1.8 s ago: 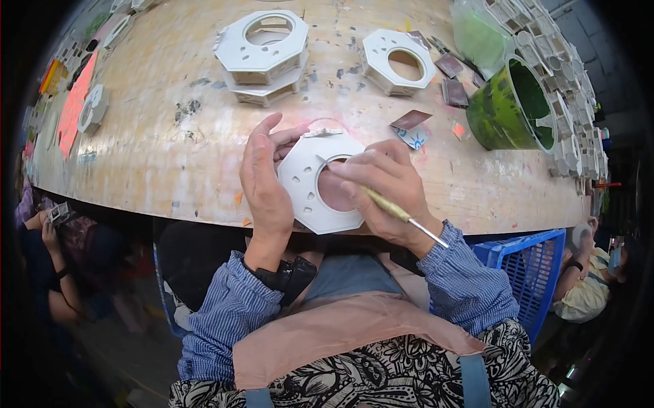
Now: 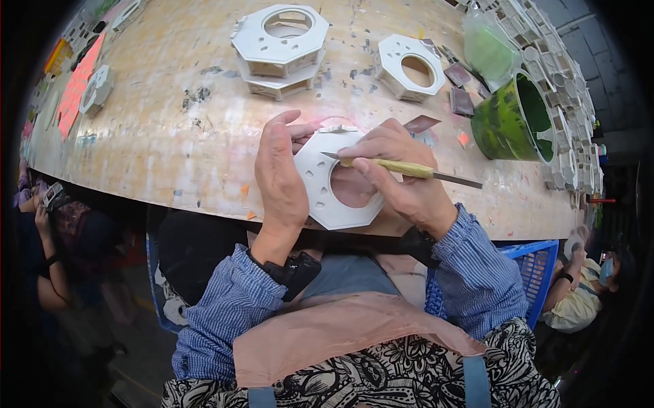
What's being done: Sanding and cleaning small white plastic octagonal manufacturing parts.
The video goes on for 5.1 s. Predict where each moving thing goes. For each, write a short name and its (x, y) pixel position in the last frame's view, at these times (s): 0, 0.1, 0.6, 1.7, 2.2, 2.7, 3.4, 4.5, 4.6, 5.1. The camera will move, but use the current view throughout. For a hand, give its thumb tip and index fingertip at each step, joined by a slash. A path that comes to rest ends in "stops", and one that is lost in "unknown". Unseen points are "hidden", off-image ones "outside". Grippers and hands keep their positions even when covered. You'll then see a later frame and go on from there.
yellow-handled craft knife: (403, 168) (404, 177) (407, 171) (390, 161) (391, 156) (393, 159) (402, 199) (387, 216) (388, 218) (386, 213)
left hand: (275, 124)/(300, 115) (274, 123)/(300, 116) (276, 125)/(301, 116) (262, 125)/(299, 115) (268, 126)/(300, 116) (268, 127)/(298, 115) (259, 122)/(303, 112) (260, 125)/(302, 112) (261, 125)/(302, 113) (256, 127)/(294, 113)
right hand: (356, 170)/(350, 162) (357, 177)/(350, 170) (360, 178)/(352, 166) (345, 167)/(335, 154) (344, 162)/(338, 154) (350, 166)/(342, 157) (357, 204)/(349, 190) (348, 200)/(344, 191) stops

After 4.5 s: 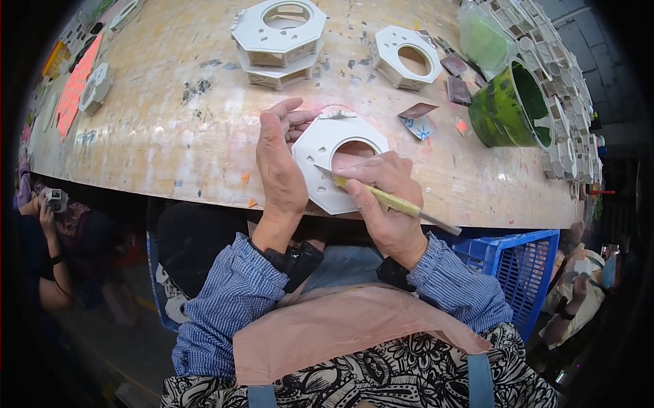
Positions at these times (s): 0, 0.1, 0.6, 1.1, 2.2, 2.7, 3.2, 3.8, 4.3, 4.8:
white octagonal plastic part: (340, 163) (341, 163) (337, 162) (353, 157) (342, 157) stops
yellow-handled craft knife: (389, 200) (390, 203) (387, 198) (411, 117) (396, 241) (412, 239) (404, 239) (410, 242) (411, 240) (414, 236)
left hand: (261, 112)/(302, 101) (262, 112)/(302, 102) (257, 114)/(294, 102) (329, 155)/(310, 129) (325, 141)/(312, 121) (333, 146)/(312, 130) stops
right hand: (349, 185)/(345, 176) (351, 187)/(346, 177) (350, 188)/(344, 180) (392, 104)/(373, 103) (363, 225)/(344, 218) (390, 215)/(371, 206) (381, 220)/(364, 211) (385, 220)/(365, 211) (388, 218)/(367, 212) (388, 216)/(366, 210)

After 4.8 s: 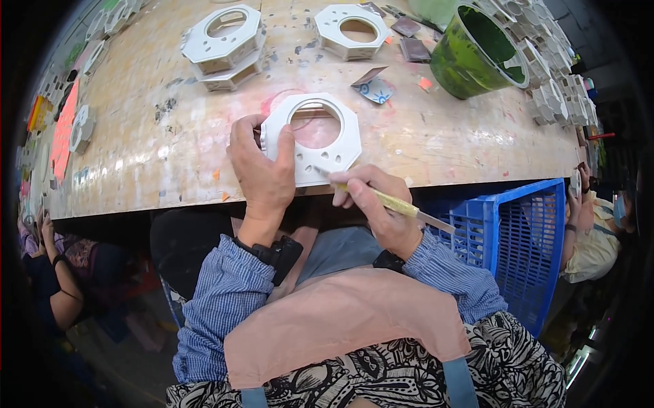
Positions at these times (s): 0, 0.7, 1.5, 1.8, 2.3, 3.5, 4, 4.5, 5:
yellow-handled craft knife: (386, 200) (382, 207) (394, 203) (437, 178) (430, 179) (343, 227) (349, 212) (347, 213) (335, 219)
left hand: (288, 129)/(267, 119) (288, 130)/(266, 121) (285, 131)/(264, 122) (279, 132)/(254, 115) (356, 235)/(378, 190) (296, 191)/(259, 140) (295, 193)/(261, 140) (300, 192)/(268, 128) (298, 191)/(268, 130)
right hand: (353, 183)/(333, 183) (350, 193)/(332, 185) (365, 191)/(346, 182) (414, 154)/(401, 141) (409, 157)/(398, 145) (307, 204)/(303, 184) (315, 192)/(311, 175) (321, 181)/(313, 164) (308, 191)/(299, 178)

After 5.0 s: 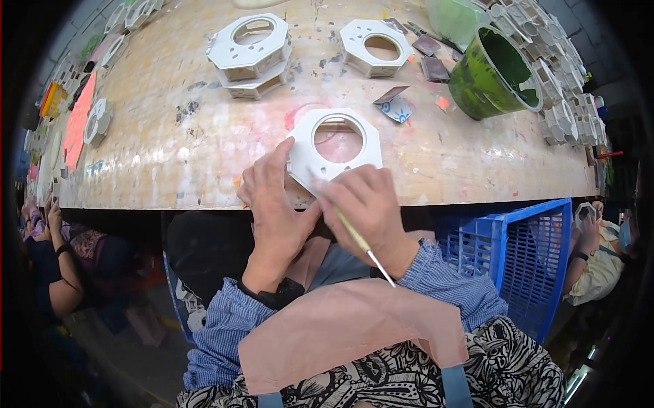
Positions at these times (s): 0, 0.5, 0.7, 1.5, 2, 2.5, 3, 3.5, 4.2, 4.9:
white octagonal plastic part: (333, 153) (333, 153) (332, 154) (314, 153) (312, 135) (322, 138) (320, 138) (323, 138) (318, 139) (314, 140)
yellow-handled craft knife: (353, 232) (439, 173) (442, 179) (448, 180) (439, 147) (437, 143) stops
folded brown sandpaper with blue-printed back: (393, 104) (393, 104) (393, 104) (393, 104) (393, 104) (386, 113) (358, 143) (375, 147) (353, 166) (361, 141)
left hand: (317, 201)/(291, 141) (319, 205)/(317, 141) (324, 193)/(330, 149) (280, 150)/(329, 154) (321, 176)/(296, 121) (325, 189)/(265, 119) (327, 188)/(271, 117) (327, 186)/(271, 115) (324, 186)/(313, 140) (324, 186)/(310, 142)
right hand: (328, 203)/(320, 190) (426, 154)/(424, 141) (427, 157)/(427, 144) (428, 159)/(429, 146) (443, 142)/(436, 122) (391, 110)/(401, 97) (351, 153)/(354, 130) (361, 144)/(380, 143) (342, 157)/(351, 148) (357, 138)/(360, 139)

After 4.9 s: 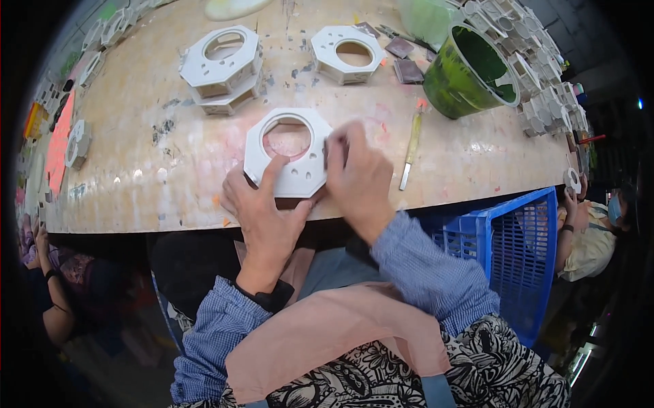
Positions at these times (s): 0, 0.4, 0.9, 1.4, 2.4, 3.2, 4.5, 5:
folded brown sandpaper with blue-printed back: (336, 152) (344, 148) (341, 150) (334, 156) (355, 136) (372, 126) (312, 154) (319, 161)
right hand: (332, 147)/(335, 148) (332, 148)/(339, 148) (330, 153)/(338, 153) (333, 148)/(341, 140) (348, 133)/(358, 138) (362, 115)/(371, 127) (303, 154)/(323, 162) (310, 155)/(328, 165)

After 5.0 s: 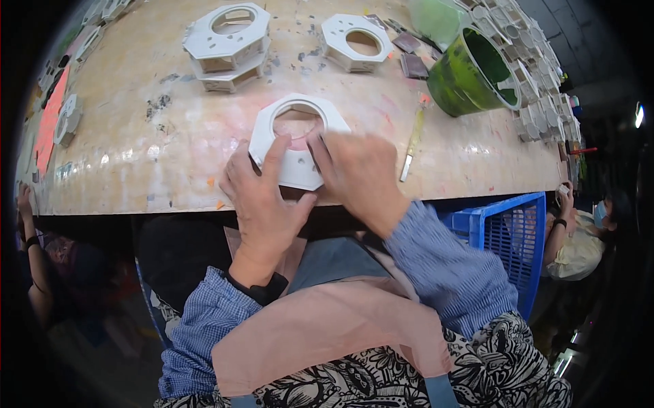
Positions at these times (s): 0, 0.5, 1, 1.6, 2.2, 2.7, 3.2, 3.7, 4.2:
folded brown sandpaper with blue-printed back: (322, 146) (293, 163) (286, 174) hidden hidden hidden (318, 165) (272, 153) (333, 174)
left hand: (305, 195)/(287, 133) (305, 185)/(276, 122) (294, 175)/(242, 122) (308, 186)/(245, 121) (304, 185)/(240, 124) (302, 187)/(239, 126) (305, 192)/(247, 123) (304, 184)/(243, 124) (307, 188)/(240, 124)
right hand: (312, 140)/(329, 152) (292, 164)/(310, 173) (283, 174)/(300, 182) (274, 112)/(289, 115) (314, 159)/(328, 162) (316, 167)/(332, 174) (308, 167)/(327, 176) (277, 167)/(298, 167) (325, 182)/(347, 186)

